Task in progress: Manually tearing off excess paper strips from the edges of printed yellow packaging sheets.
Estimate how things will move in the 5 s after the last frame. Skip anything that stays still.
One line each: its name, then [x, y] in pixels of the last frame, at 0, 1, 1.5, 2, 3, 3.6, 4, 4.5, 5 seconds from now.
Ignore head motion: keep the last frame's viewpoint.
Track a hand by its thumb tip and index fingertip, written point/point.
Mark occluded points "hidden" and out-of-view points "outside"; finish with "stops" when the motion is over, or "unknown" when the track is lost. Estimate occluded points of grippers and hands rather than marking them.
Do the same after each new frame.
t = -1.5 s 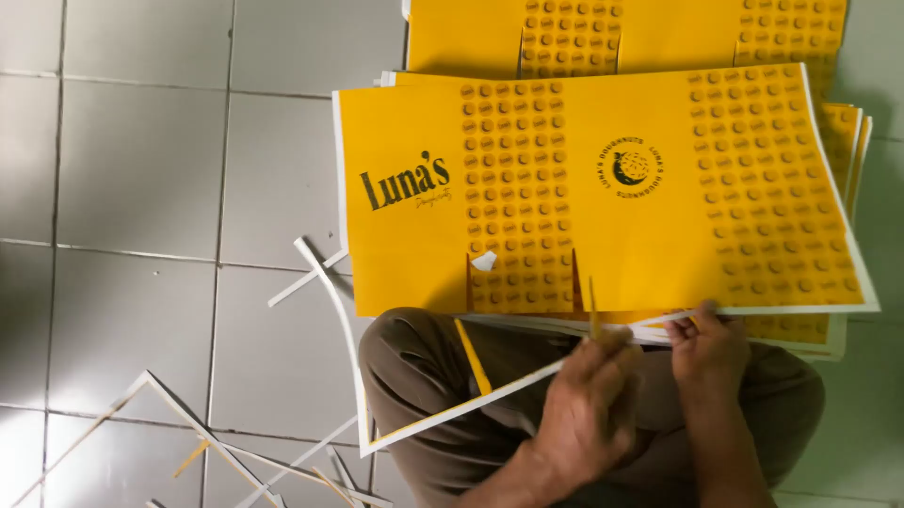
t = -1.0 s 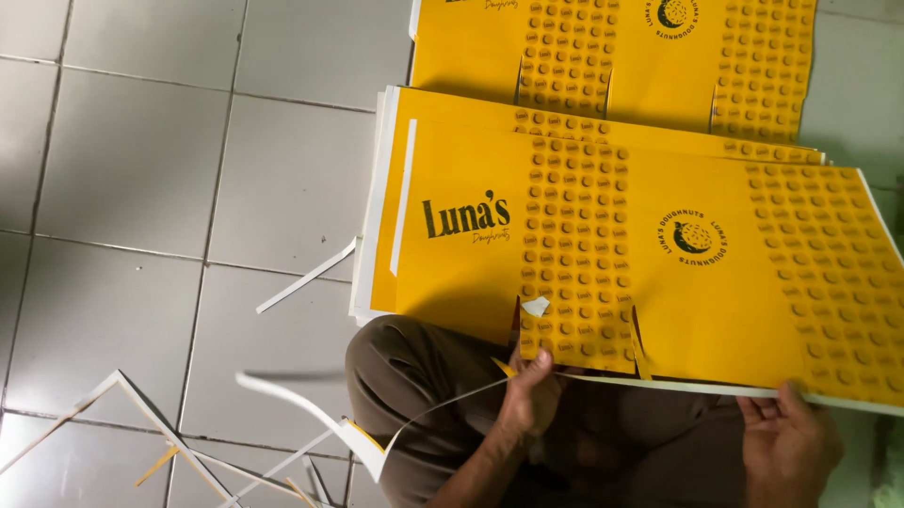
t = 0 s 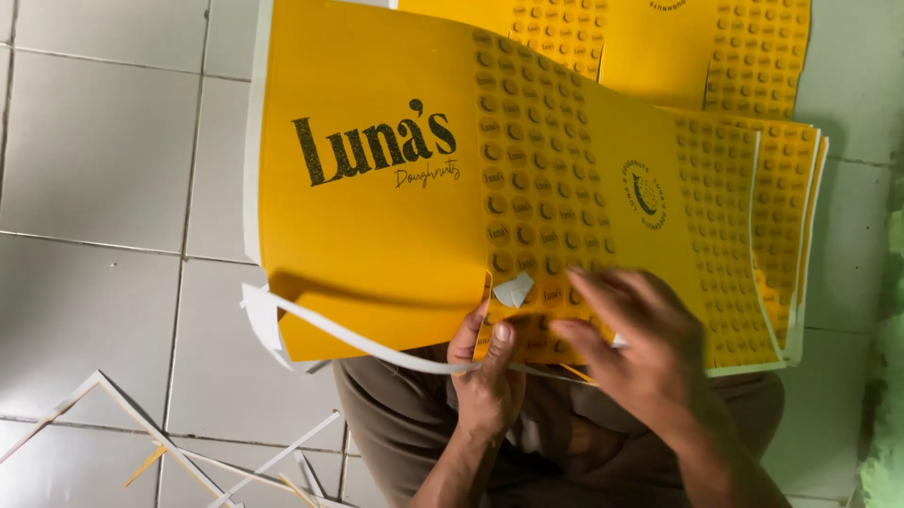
yellow printed packaging sheet with a white torn patch: [565, 212] [549, 218] [540, 233] [543, 217] [546, 209] [529, 207] [512, 207] [525, 185] [532, 180]
long white paper edge strip: [480, 367] [450, 341] [451, 343] [457, 335] [437, 296] [415, 328] [400, 309] [437, 293] [583, 326]
left hand: [504, 327]/[504, 307] [467, 307]/[457, 286] [457, 313]/[443, 308] [467, 302]/[439, 290] [447, 265]/[473, 254] [427, 282]/[436, 265] [412, 272]/[421, 245] [409, 260]/[427, 257] [581, 286]/[585, 306]
right hand: [557, 324]/[575, 277] [488, 306]/[477, 278] [465, 294]/[458, 284] [474, 274]/[458, 281] [488, 291]/[460, 276] [469, 291]/[440, 275] [455, 305]/[434, 290] [635, 303]/[623, 311] [620, 302]/[620, 306]

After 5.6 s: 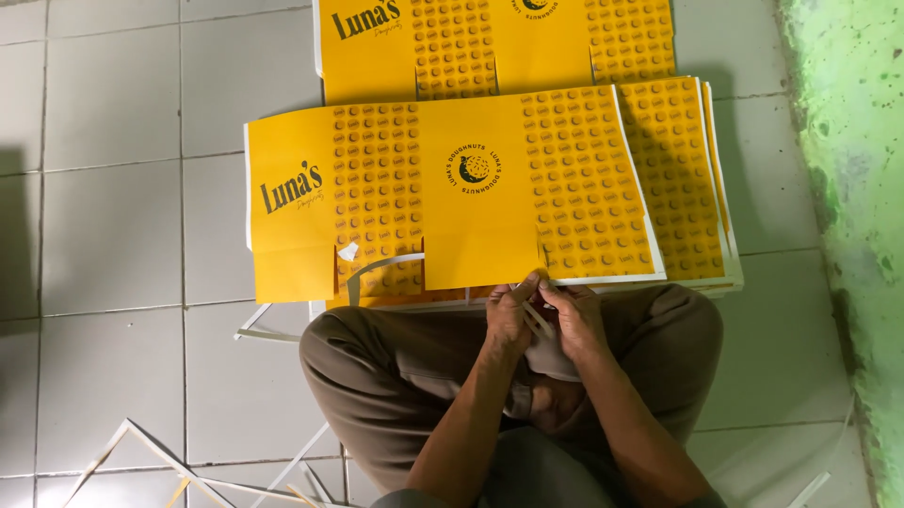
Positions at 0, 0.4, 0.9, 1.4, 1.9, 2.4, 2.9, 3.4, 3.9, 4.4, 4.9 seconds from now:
yellow printed packaging sheet with a white torn patch: [441, 193] [442, 194] [438, 196] [433, 200] [412, 202] [415, 201] [409, 201] [416, 202] [416, 208] [417, 207] [468, 203]
long white paper edge strip: [537, 310] [540, 312] [528, 314] [522, 313] [533, 318] [540, 329] [550, 348] [554, 355] [558, 366] [555, 360] [554, 333]
left hand: [538, 270]/[530, 276] [538, 274]/[533, 280] [525, 272]/[520, 283] [520, 273]/[513, 279] [529, 271]/[515, 274] [528, 274]/[527, 263] [563, 306]/[549, 305] [570, 305]/[560, 305] [571, 318]/[562, 318] [573, 373]/[569, 378] [455, 294]/[431, 272]
right hand: [538, 279]/[539, 276] [537, 287]/[537, 282] [543, 292]/[536, 274] [570, 285]/[573, 288] [603, 296]/[613, 277] [591, 320]/[602, 290] [577, 318]/[590, 317] [588, 299]/[591, 302] [598, 282]/[602, 276] [618, 236]/[622, 214] [661, 217]/[672, 197]

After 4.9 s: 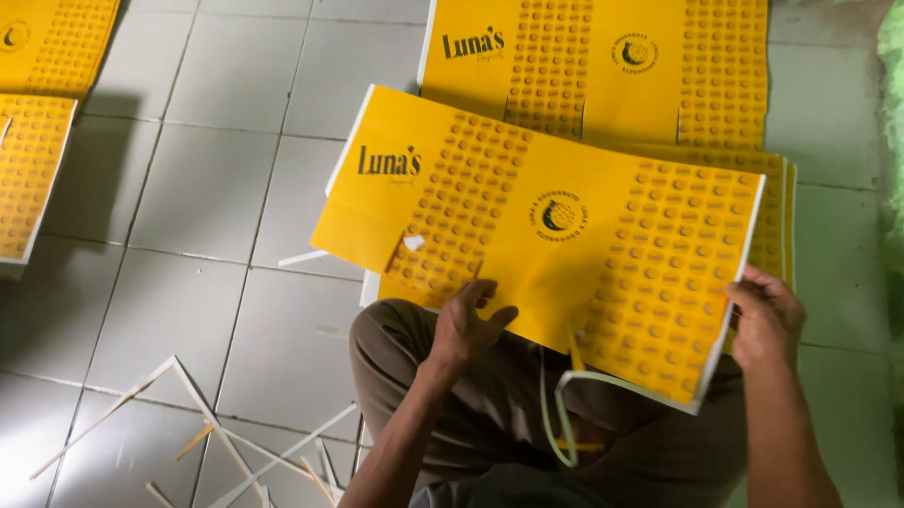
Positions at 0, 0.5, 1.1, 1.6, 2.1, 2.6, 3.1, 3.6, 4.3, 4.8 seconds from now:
yellow printed packaging sheet with a white torn patch: [534, 233] [572, 239] [609, 227] [616, 214] [539, 207] [529, 225] [520, 221] [503, 223] [510, 214] [509, 214]
long white paper edge strip: [593, 377] [674, 424] [702, 394] [730, 393] [666, 374] [641, 378] [648, 368] [648, 362] [687, 333] [683, 336]
left hand: [513, 314]/[493, 288] [801, 222]/[813, 63] [849, 237]/[878, 201] [864, 192]/[795, 182] [798, 137]/[793, 69] [490, 274]/[425, 258] [502, 278]/[438, 257] [662, 319]/[655, 280] [665, 301]/[656, 257] [665, 302]/[655, 259]
right hand: [728, 287]/[743, 270] [798, 349]/[808, 322] [856, 215]/[858, 220] [842, 238]/[841, 231] [749, 260]/[744, 254] [724, 243]/[730, 239] [715, 283]/[719, 270] [701, 280]/[698, 281] [705, 245]/[701, 263] [702, 251]/[703, 270]

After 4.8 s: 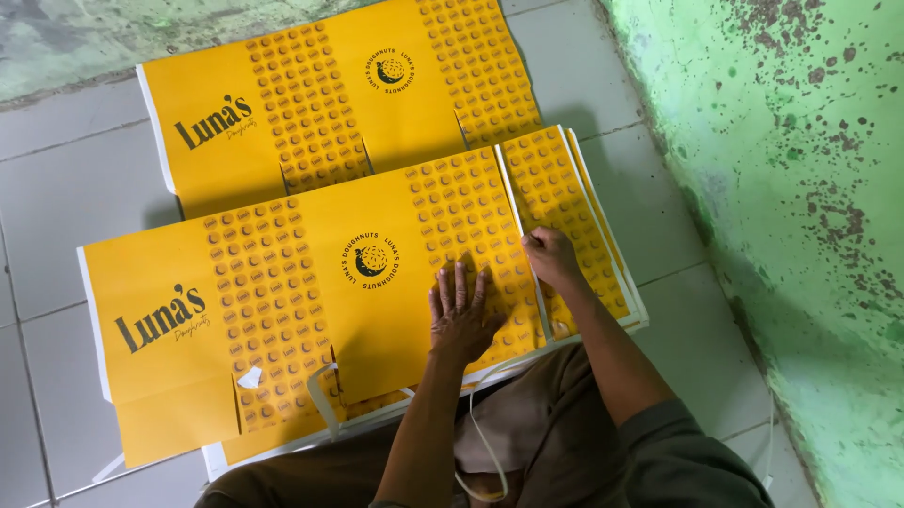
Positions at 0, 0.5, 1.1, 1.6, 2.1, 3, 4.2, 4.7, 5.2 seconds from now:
yellow printed packaging sheet with a white torn patch: [314, 301] [316, 299] [316, 305] [313, 305] [326, 312] [336, 317] [351, 337] [374, 296] [374, 295]
long white paper edge strip: [544, 327] [546, 330] [550, 326] [553, 332] [557, 346] [550, 388] hidden hidden hidden
left hand: [506, 315]/[483, 272] [506, 312]/[482, 270] [508, 311]/[482, 271] [507, 311]/[481, 270] [527, 361]/[521, 323] [541, 365]/[539, 354] [189, 502]/[171, 495] [213, 420]/[185, 406] [178, 430]/[149, 425]
right hand: [526, 238]/[535, 256] [532, 240]/[529, 255] [539, 275]/[539, 279] [541, 293]/[549, 290] [554, 306]/[571, 288] [568, 339]/[570, 341] unknown

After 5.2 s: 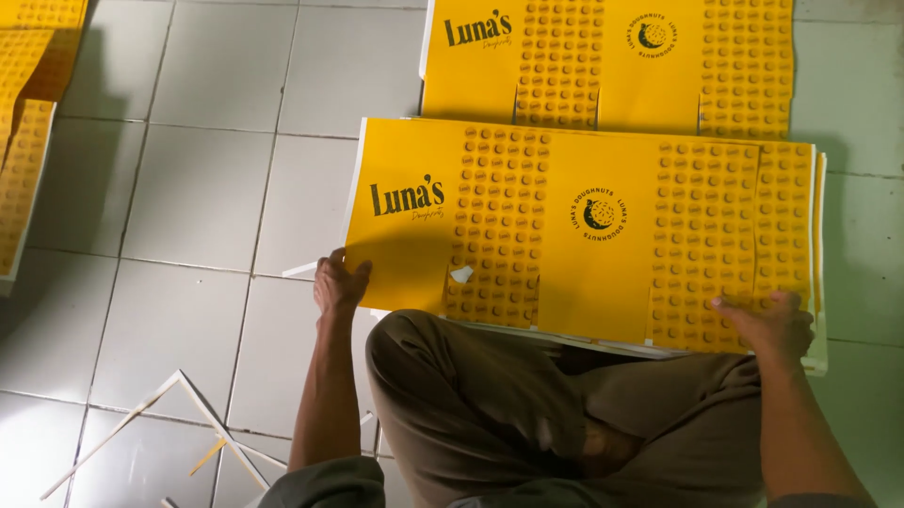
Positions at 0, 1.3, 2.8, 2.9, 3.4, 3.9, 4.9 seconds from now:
yellow printed packaging sheet with a white torn patch: [551, 230] [612, 190] [602, 220] [600, 223] [605, 219] [608, 220] [623, 209]
left hand: [368, 264]/[342, 251] [374, 198]/[358, 186] [523, 328]/[526, 284] [532, 327]/[521, 278] [538, 309]/[512, 259] [531, 301]/[511, 255] [455, 271]/[399, 244]
right hand: [716, 299]/[772, 300] [893, 256]/[898, 256] [795, 341]/[816, 336] [795, 342]/[818, 336] [801, 345]/[827, 336] [805, 344]/[827, 335] [872, 315]/[899, 309]

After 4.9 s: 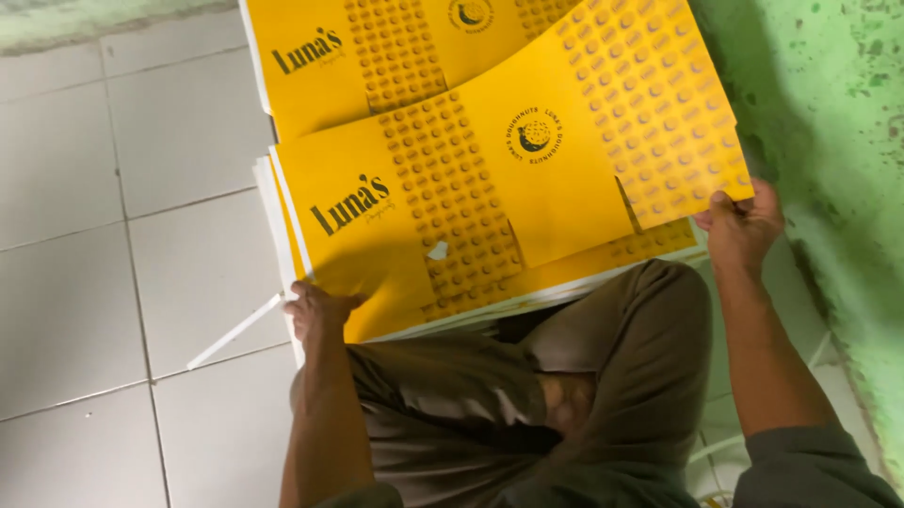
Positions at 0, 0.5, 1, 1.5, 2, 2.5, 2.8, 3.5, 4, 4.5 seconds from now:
yellow printed packaging sheet with a white torn patch: [501, 176] [492, 187] [499, 169] [487, 186] [498, 177] [504, 163] [509, 157] [514, 155] [512, 161] [528, 166]
left hand: [366, 292]/[298, 288] [360, 307]/[295, 310] [379, 297]/[294, 294] [381, 292]/[306, 293] [380, 285]/[312, 291] [379, 288]/[299, 281] [374, 281]/[310, 283] [370, 264]/[312, 249] [360, 256]/[322, 259] [365, 263]/[336, 254]
right hand: [720, 190]/[736, 177] [695, 208]/[713, 194] [701, 206]/[727, 200] [671, 217]/[671, 211] [695, 211]/[699, 206] [700, 211]/[706, 212] [695, 213]/[699, 214] [699, 214]/[700, 209] [689, 209]/[691, 213] [692, 199]/[692, 210]

